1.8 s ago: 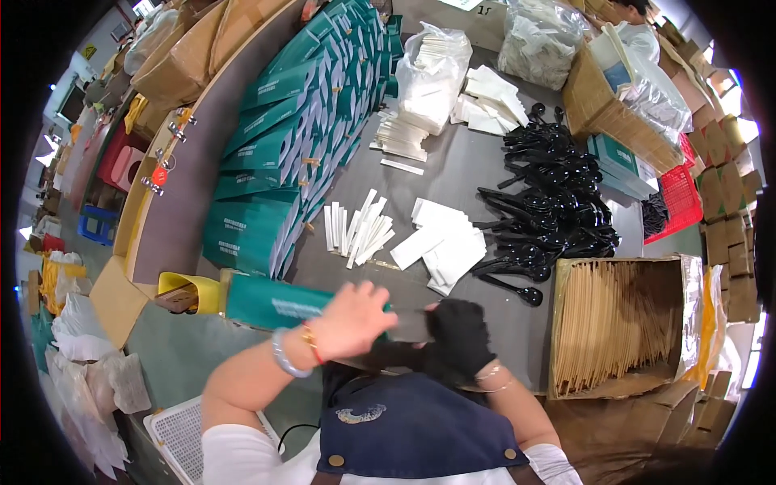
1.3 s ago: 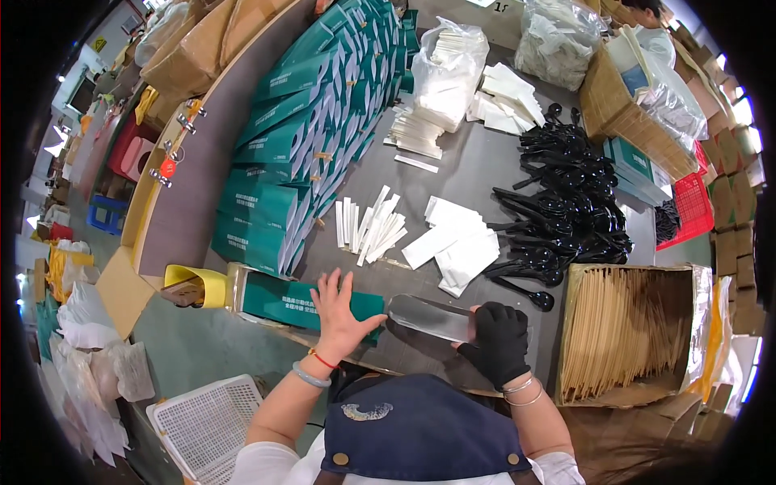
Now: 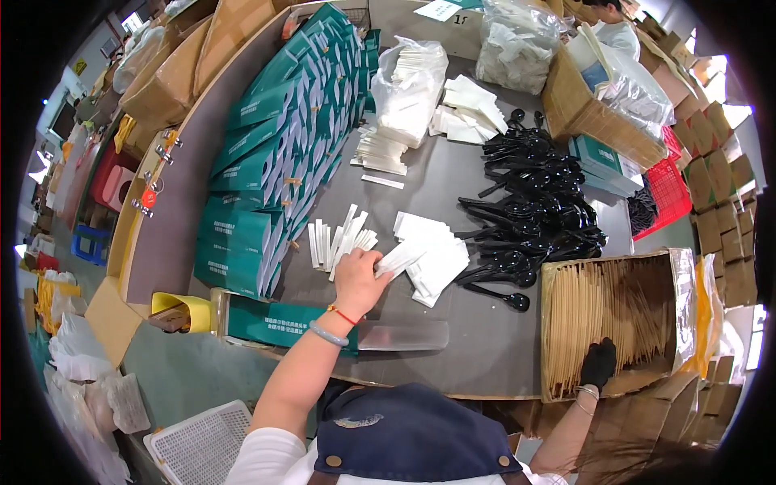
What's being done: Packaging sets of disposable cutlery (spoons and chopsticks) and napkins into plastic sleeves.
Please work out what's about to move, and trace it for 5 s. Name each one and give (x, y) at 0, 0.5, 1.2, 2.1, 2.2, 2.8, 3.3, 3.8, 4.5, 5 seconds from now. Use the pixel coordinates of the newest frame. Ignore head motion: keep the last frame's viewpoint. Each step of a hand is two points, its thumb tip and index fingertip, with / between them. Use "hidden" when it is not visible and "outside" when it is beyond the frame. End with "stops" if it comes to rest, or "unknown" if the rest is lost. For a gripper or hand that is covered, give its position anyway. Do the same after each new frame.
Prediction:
clear plastic loading scoop: (403, 335) (403, 335) (403, 335) (403, 335) (408, 312) (404, 339) stops
teal cutlery sleeve: (291, 325) (291, 325) (291, 326) (288, 322) (260, 279) hidden hidden hidden hidden hidden
pair of wooden chopsticks: hidden (485, 272) (404, 336) hidden hidden hidden hidden hidden hidden hidden
pair of wooden chopsticks: hidden hidden hidden hidden hidden hidden hidden hidden (516, 277) (456, 279)
black plastic spoon: (500, 296) (500, 296) (391, 327) hidden hidden hidden hidden hidden hidden hidden
white folded napkin: (400, 257) (405, 324) (389, 339) hidden hidden hidden hidden hidden hidden hidden
white folded napkin: hidden hidden hidden hidden hidden hidden hidden hidden (436, 263) (423, 280)
white wrapped toothpick: (393, 258) (402, 321) hidden hidden hidden hidden hidden hidden hidden hidden
left hand: (388, 275)/(380, 265) (384, 329)/(382, 317) (357, 360)/(359, 324) (349, 342)/(368, 331) (310, 303)/(327, 293) (360, 334)/(329, 294) (372, 257)/(369, 249) (363, 253)/(361, 250) (433, 288)/(426, 282) (408, 291)/(410, 276)
right hand: (595, 340)/(599, 342) (505, 303)/(512, 297) (436, 345)/(430, 324) (420, 356)/(427, 322) (439, 346)/(451, 313) (431, 359)/(440, 325) (508, 325)/(521, 306) (594, 343)/(599, 341) (498, 314)/(500, 309) (490, 292)/(489, 279)

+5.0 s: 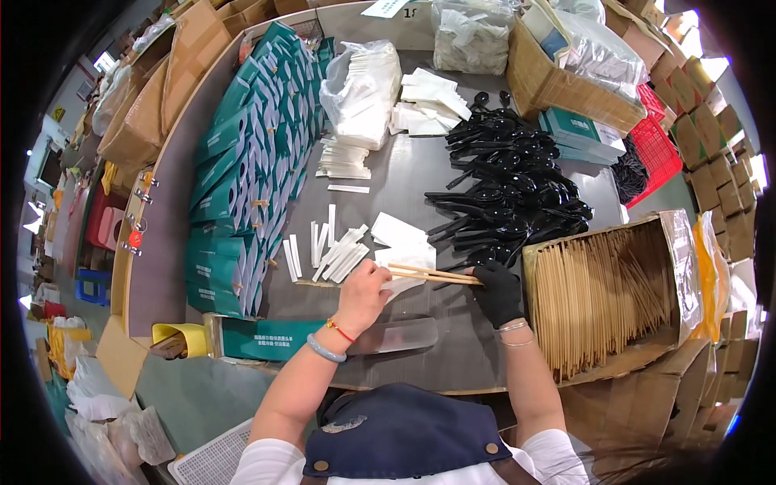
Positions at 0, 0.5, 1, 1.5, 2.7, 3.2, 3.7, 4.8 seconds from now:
clear plastic loading scoop: (395, 336) (395, 336) (395, 336) (395, 336) (361, 339) (385, 337) stops
pair of wooden chopsticks: (434, 275) (392, 315) (392, 343) hidden hidden hidden hidden hidden
black plastic spoon: hidden (485, 281) (485, 281) (485, 281) (485, 281) (485, 281) (485, 281) (381, 330)
white folded napkin: (400, 281) (394, 335) (371, 343) hidden hidden hidden hidden hidden
white folded napkin: hidden hidden hidden hidden hidden hidden (400, 274) (377, 344)
white wrapped toothpick: hidden hidden hidden hidden hidden (351, 254) (396, 278) (374, 340)
left hand: (387, 294)/(386, 278) (376, 350)/(378, 330) (344, 364)/(336, 326) (370, 351)/(374, 319) (348, 337)/(318, 302) (344, 271)/(340, 270) (388, 291)/(380, 283) (347, 368)/(346, 337)
right hand: (471, 284)/(468, 271) (430, 319)/(427, 309) (431, 343)/(421, 327) (381, 354)/(381, 334) (370, 360)/(369, 324) (586, 314)/(597, 309) (602, 316)/(603, 318) (426, 342)/(418, 323)

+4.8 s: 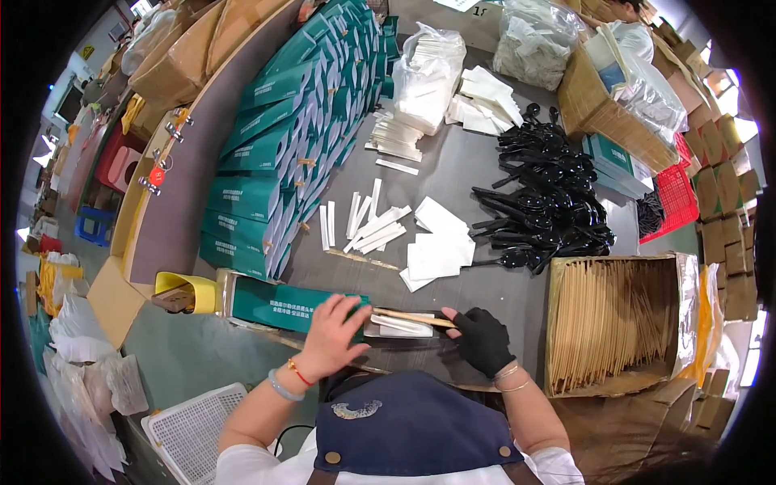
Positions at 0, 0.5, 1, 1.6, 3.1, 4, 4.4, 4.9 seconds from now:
clear plastic loading scoop: (406, 324) (406, 324) (410, 306) (412, 322) (416, 323) (416, 323) (416, 323) (412, 311)
teal cutlery sleeve: (299, 309) (312, 311) (271, 282) hidden hidden hidden hidden hidden
teal cutlery sleeve: hidden hidden (297, 308) (297, 308) (297, 308) (298, 309) (310, 313) (273, 280)
pair of wooden chopsticks: hidden hidden hidden hidden (510, 250) (417, 329) (417, 331) hidden
white folded napkin: hidden hidden hidden hidden (437, 285) (394, 328) hidden hidden
left hand: (364, 348)/(370, 315) (386, 340)/(396, 304) (339, 305)/(356, 299) (367, 320)/(336, 279) (415, 298)/(409, 288) (360, 342)/(364, 310) (383, 339)/(395, 304) (342, 300)/(357, 295)
right hand: (447, 333)/(443, 312) (436, 335)/(437, 324) (439, 335)/(451, 300) (443, 347)/(453, 314) (530, 292)/(534, 283) (450, 336)/(443, 319) (426, 336)/(431, 331) (441, 332)/(458, 300)

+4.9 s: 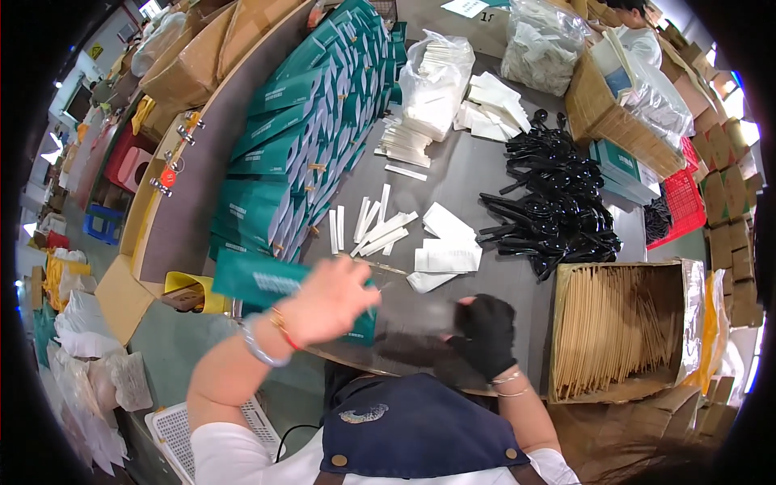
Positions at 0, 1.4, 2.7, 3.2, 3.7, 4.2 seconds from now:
teal cutlery sleeve: (352, 325) (352, 325) (352, 325) (352, 325) (352, 325) (362, 312)
pair of wooden chopsticks: hidden hidden (505, 233) (472, 232) (367, 308) (438, 265)
left hand: (350, 304)/(364, 299) (366, 253)/(362, 252) (394, 329)/(400, 319) (390, 327)/(391, 321) (382, 349)/(393, 328) (366, 341)/(375, 319)
right hand: (447, 337)/(464, 305) (603, 346)/(613, 344) (522, 258)/(524, 251) (507, 252)/(506, 248) (409, 315)/(414, 310) (448, 308)/(455, 294)

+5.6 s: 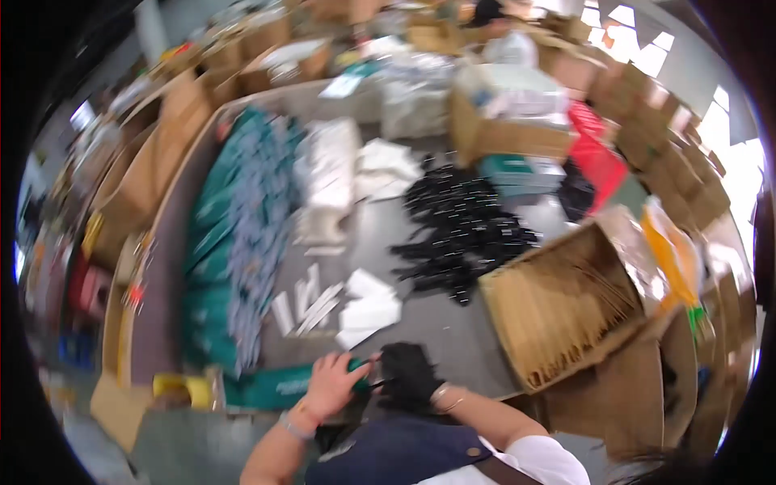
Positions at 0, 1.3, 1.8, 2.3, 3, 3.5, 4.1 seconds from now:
pair of wooden chopsticks: hidden hidden hidden hidden hidden (454, 279) (391, 274)
white folded napkin: hidden hidden hidden (366, 317) (367, 317) (364, 320) (376, 373)
white wrapped toothpick: hidden hidden (324, 313) (363, 320) (362, 316) (361, 324) (371, 374)
left hand: (357, 388)/(370, 367) (328, 365)/(306, 341) (317, 327)/(313, 328) (354, 334)/(349, 316) (353, 321)/(348, 317) (353, 335)/(348, 320) (363, 383)/(363, 368)
right hand: (377, 391)/(372, 363) (353, 392)/(340, 355) (607, 370)/(592, 372) (524, 332)/(521, 325) (565, 321)/(570, 318) (458, 315)/(460, 313) (425, 275)/(421, 263)

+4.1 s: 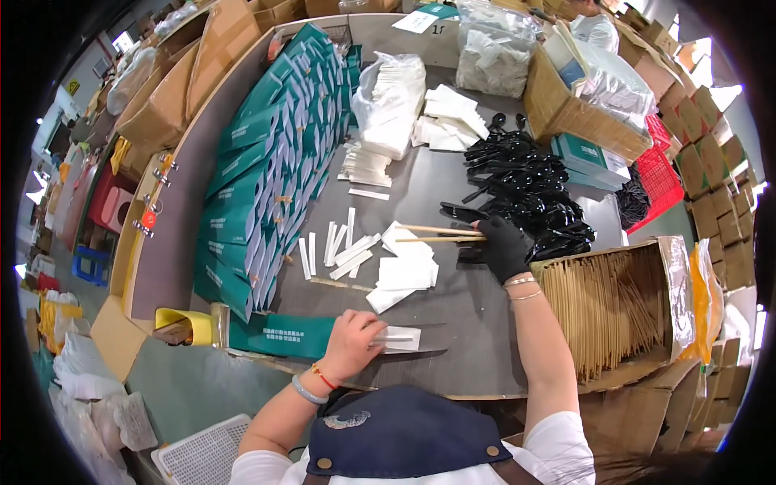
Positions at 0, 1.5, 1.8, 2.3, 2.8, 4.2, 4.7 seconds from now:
clear plastic loading scoop: (406, 341) (406, 341) (422, 324) (399, 337) (374, 343) (400, 342) (400, 342)
teal cutlery sleeve: (287, 335) (303, 337) (316, 328) hidden hidden hidden hidden
teal cutlery sleeve: hidden hidden (320, 358) (320, 358) (283, 338) stops
white folded napkin: hidden hidden hidden hidden hidden (405, 285) (394, 345)
left hand: (381, 347)/(385, 331) (373, 349)/(390, 329) (321, 346)/(334, 324) (318, 299)/(305, 264) (357, 342)/(324, 305) (391, 293)/(387, 280) (385, 343)/(387, 327)
right hand: (475, 244)/(474, 230) (395, 356)/(404, 335) (463, 346)/(478, 319) (438, 356)/(449, 324) (420, 364)/(424, 330) (586, 341)/(591, 337) (596, 334)/(599, 332)

